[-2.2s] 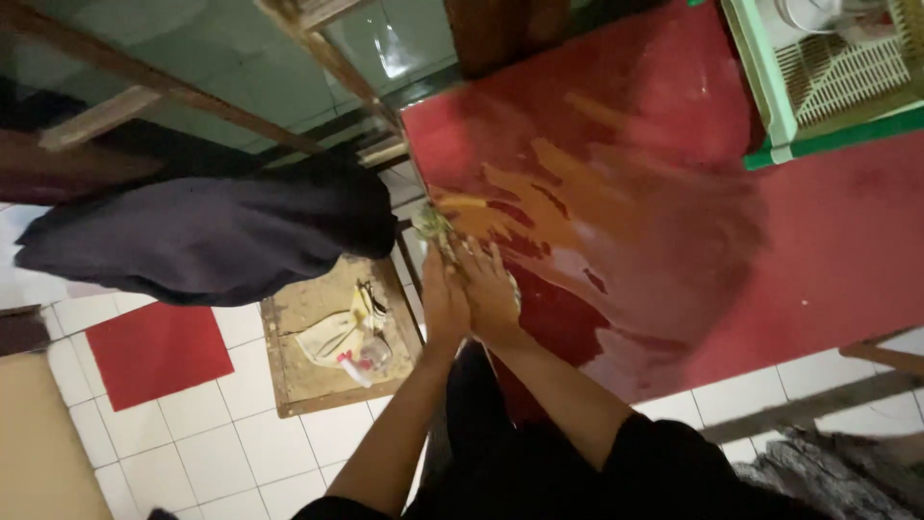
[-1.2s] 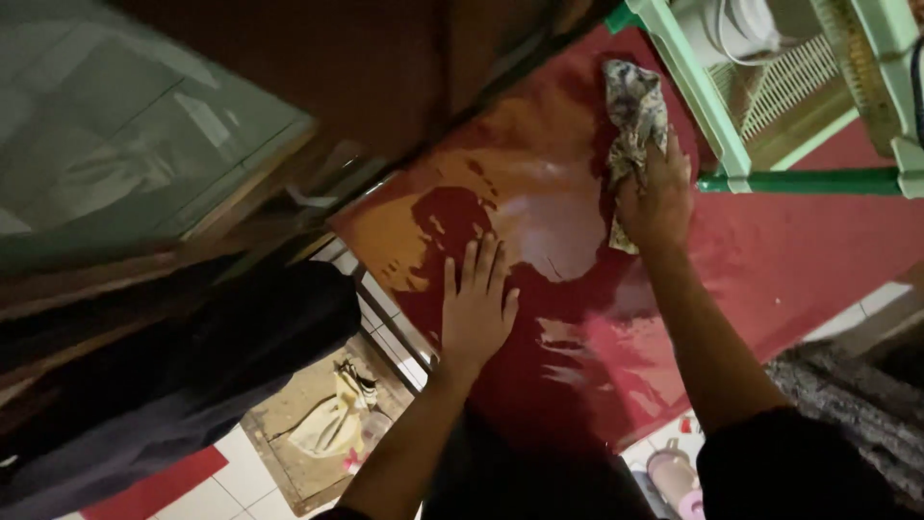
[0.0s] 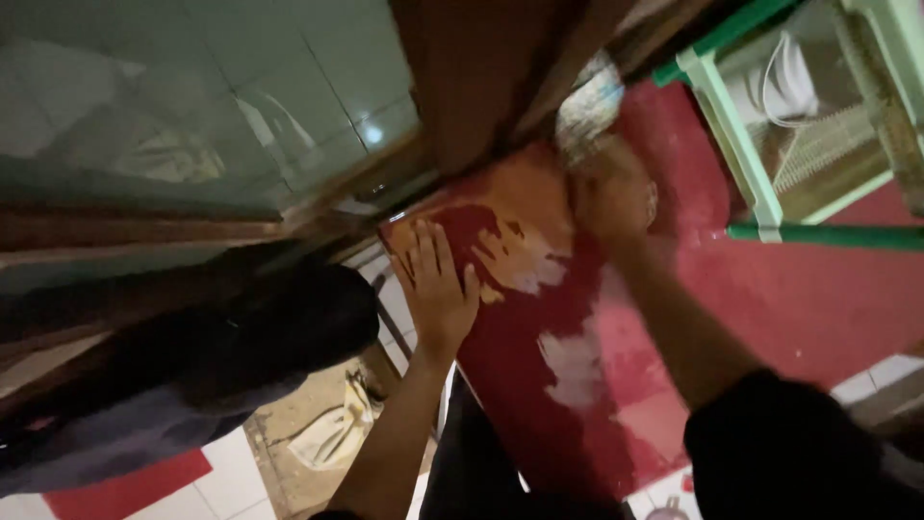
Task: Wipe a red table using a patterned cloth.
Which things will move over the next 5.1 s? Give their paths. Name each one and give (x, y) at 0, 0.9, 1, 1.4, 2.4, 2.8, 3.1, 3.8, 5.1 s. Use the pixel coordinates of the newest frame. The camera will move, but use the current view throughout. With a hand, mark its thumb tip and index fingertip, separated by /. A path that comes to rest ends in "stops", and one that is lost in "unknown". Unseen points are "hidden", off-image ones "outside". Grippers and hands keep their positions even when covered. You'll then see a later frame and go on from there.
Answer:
patterned cloth: (595, 127) (559, 396) (590, 425) (699, 484) (923, 370) outside outside outside outside
left hand: (467, 262)/(433, 224) (532, 424)/(517, 392) (568, 452)/(560, 412) (681, 513)/(672, 473) (869, 417)/(888, 383) outside outside outside outside
right hand: (577, 165)/(582, 157) (560, 432)/(559, 412) (591, 459)/(592, 442) (699, 518)/(699, 501) outside outside outside outside outside

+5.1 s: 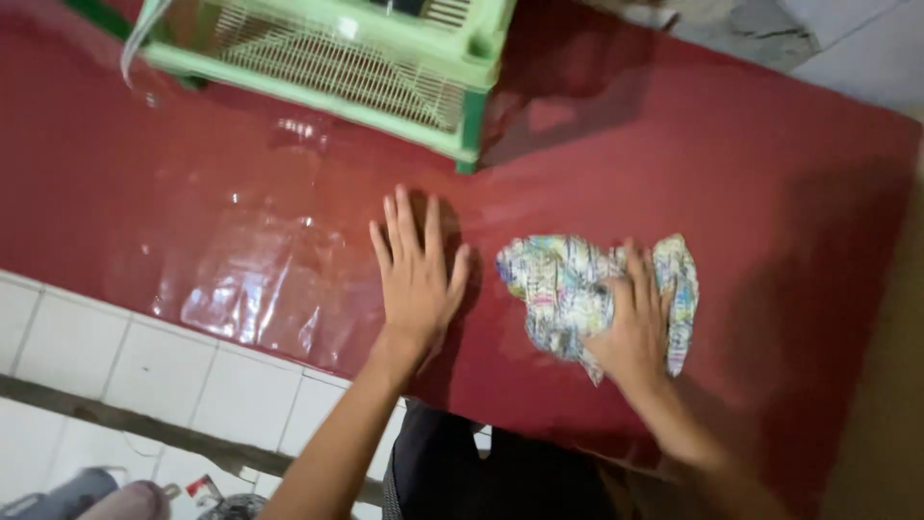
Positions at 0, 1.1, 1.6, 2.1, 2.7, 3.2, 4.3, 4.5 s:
patterned cloth: (592, 296) (589, 246) (673, 267) (679, 361) (659, 386) (613, 393) (670, 289) (634, 367)
left hand: (471, 254)/(438, 204) (522, 323)/(517, 271) (527, 331)/(526, 281) (529, 342)/(535, 293) (532, 343)/(536, 295) (527, 339)/(531, 293) stops
right hand: (568, 324)/(602, 281) (587, 270)/(591, 242) (669, 297)/(672, 259) (667, 375)/(669, 333) (658, 396)/(651, 360) (620, 395)/(605, 365) (622, 308)/(659, 272) (620, 393)/(619, 349)

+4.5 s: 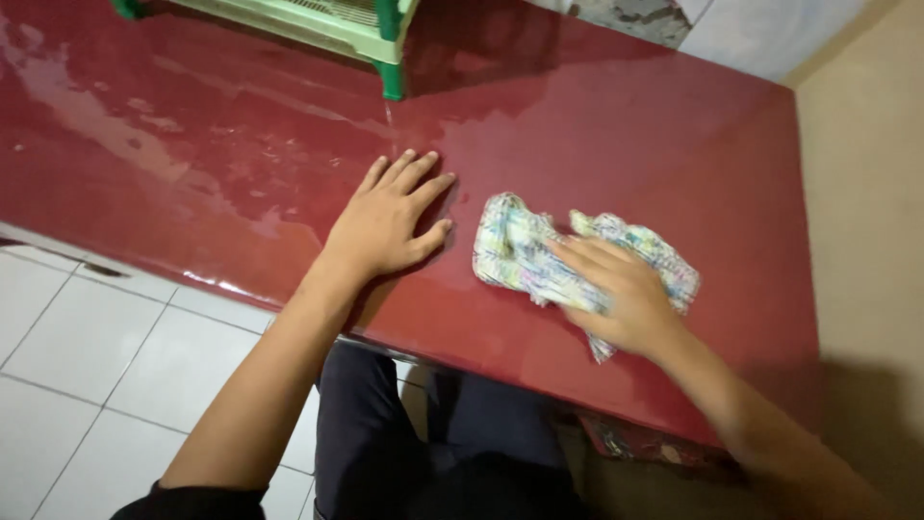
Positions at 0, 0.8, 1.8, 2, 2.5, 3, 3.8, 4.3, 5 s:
patterned cloth: (575, 267) (619, 286) (556, 277) (677, 320) (764, 363) (755, 390) (757, 284) (747, 322) (774, 327)
left hand: (445, 228)/(448, 177) (449, 239)/(452, 177) (447, 244)/(456, 182) (484, 288)/(507, 226) (657, 336)/(689, 307) (683, 329)/(737, 287) (679, 336)/(721, 282) (673, 331)/(696, 281) (711, 275)/(743, 226)
right hand: (565, 308)/(555, 244) (615, 305)/(601, 257) (556, 304)/(553, 258) (663, 336)/(666, 296) (763, 392)/(778, 350) (727, 413)/(744, 359) (748, 301)/(771, 275) (754, 344)/(783, 311) (731, 367)/(756, 341)

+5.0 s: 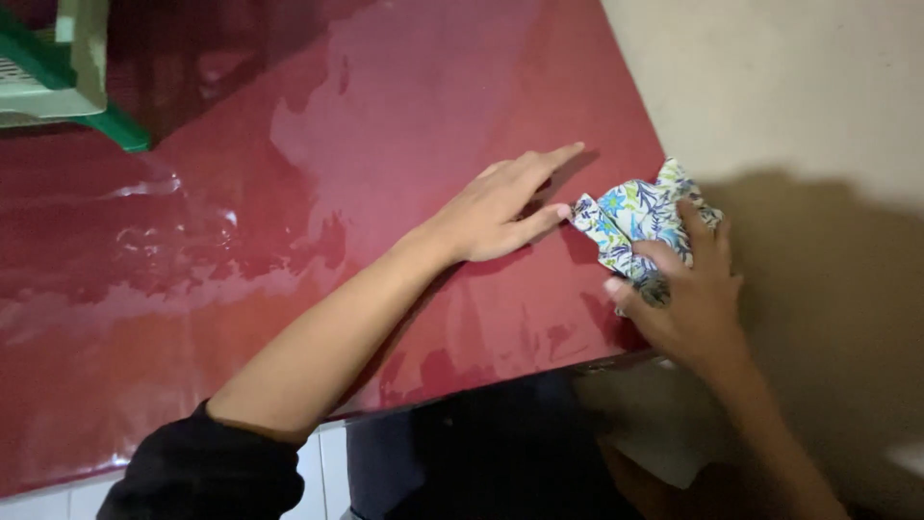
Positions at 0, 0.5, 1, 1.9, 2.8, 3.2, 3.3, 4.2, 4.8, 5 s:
patterned cloth: (644, 224) (585, 251) (605, 241) (631, 206) (629, 239) (595, 185) (623, 237) (604, 105) (600, 95) (596, 137)
left hand: (562, 212)/(573, 145) (553, 238)/(574, 172) (543, 235)/(540, 199) (545, 246)/(557, 183) (537, 225)/(551, 179) (538, 218)/(533, 164) (538, 219)/(537, 161) (534, 141)/(536, 86) (535, 134)/(531, 79) (535, 132)/(532, 79)
right hand: (623, 279)/(635, 245) (589, 286)/(600, 238) (599, 272)/(606, 240) (636, 234)/(647, 208) (634, 258)/(626, 229) (588, 211)/(588, 189) (621, 253)/(616, 232) (603, 114)/(607, 94) (600, 108)/(609, 86) (591, 151)/(596, 127)

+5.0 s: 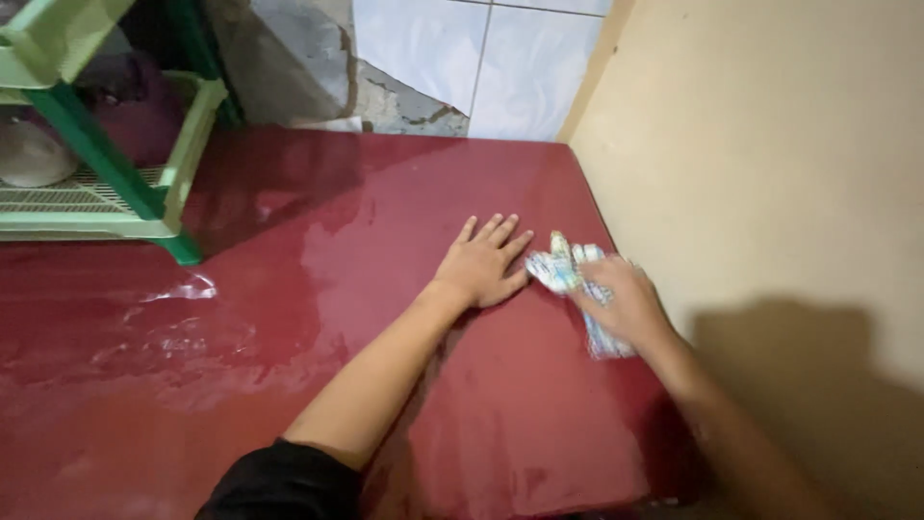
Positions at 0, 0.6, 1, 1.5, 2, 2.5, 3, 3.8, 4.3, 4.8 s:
patterned cloth: (580, 282) (578, 272) (591, 266) (606, 285) (614, 311) (584, 327) (582, 301) (561, 192) (574, 207) (577, 233)
left hand: (528, 272)/(528, 230) (519, 261)/(525, 229) (519, 262)/(525, 229) (518, 262)/(521, 226) (520, 262)/(514, 222) (513, 258)/(514, 223) (512, 258)/(513, 222) (501, 189)/(495, 155) (503, 203)/(513, 175) (505, 207)/(515, 178)
right hand: (576, 293)/(581, 274) (577, 283)/(583, 264) (593, 277)/(598, 259) (603, 291)/(609, 252) (611, 319)/(605, 292) (582, 335)/(572, 306) (577, 303)/(575, 283) (557, 200)/(560, 186) (571, 217)/(575, 201) (579, 238)/(579, 222)

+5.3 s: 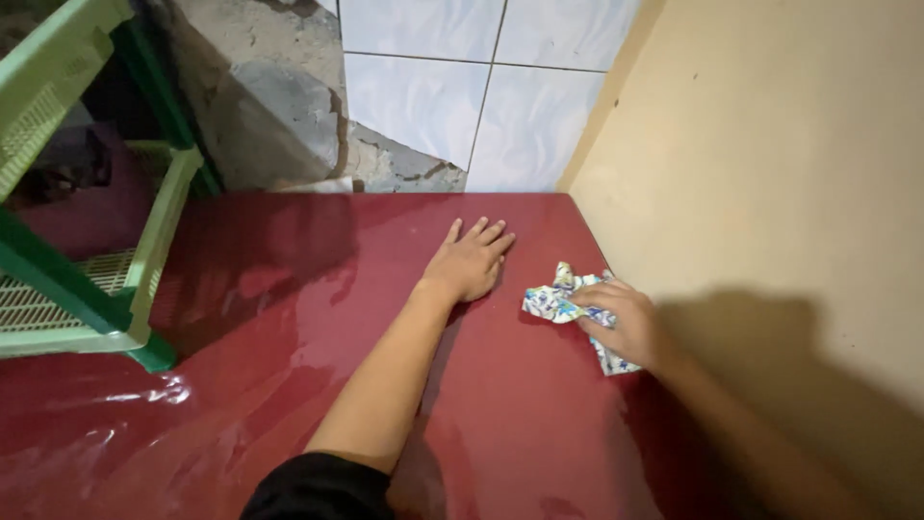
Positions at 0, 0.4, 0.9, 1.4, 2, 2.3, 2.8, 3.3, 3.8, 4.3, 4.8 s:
patterned cloth: (580, 308) (563, 274) (580, 258) (572, 272) (587, 334) (566, 455) (476, 468) (452, 421) (472, 395) (471, 376) (507, 359)
left hand: (499, 259)/(510, 232) (497, 261)/(509, 232) (501, 261)/(510, 233) (501, 261)/(510, 230) (505, 311)/(508, 270) (417, 474)/(415, 403) (379, 463)/(373, 372) (375, 454)/(373, 374) (376, 459)/(380, 377) (371, 456)/(378, 379) (358, 453)/(375, 381)
right hand: (579, 314)/(573, 294) (566, 282)/(567, 266) (574, 269)/(578, 254) (564, 280)/(567, 264) (577, 338)/(581, 319) (554, 466)/(548, 434) (464, 483)/(463, 453) (447, 432)/(448, 406) (466, 414)/(465, 388) (463, 391)/(463, 367) (504, 375)/(509, 350)

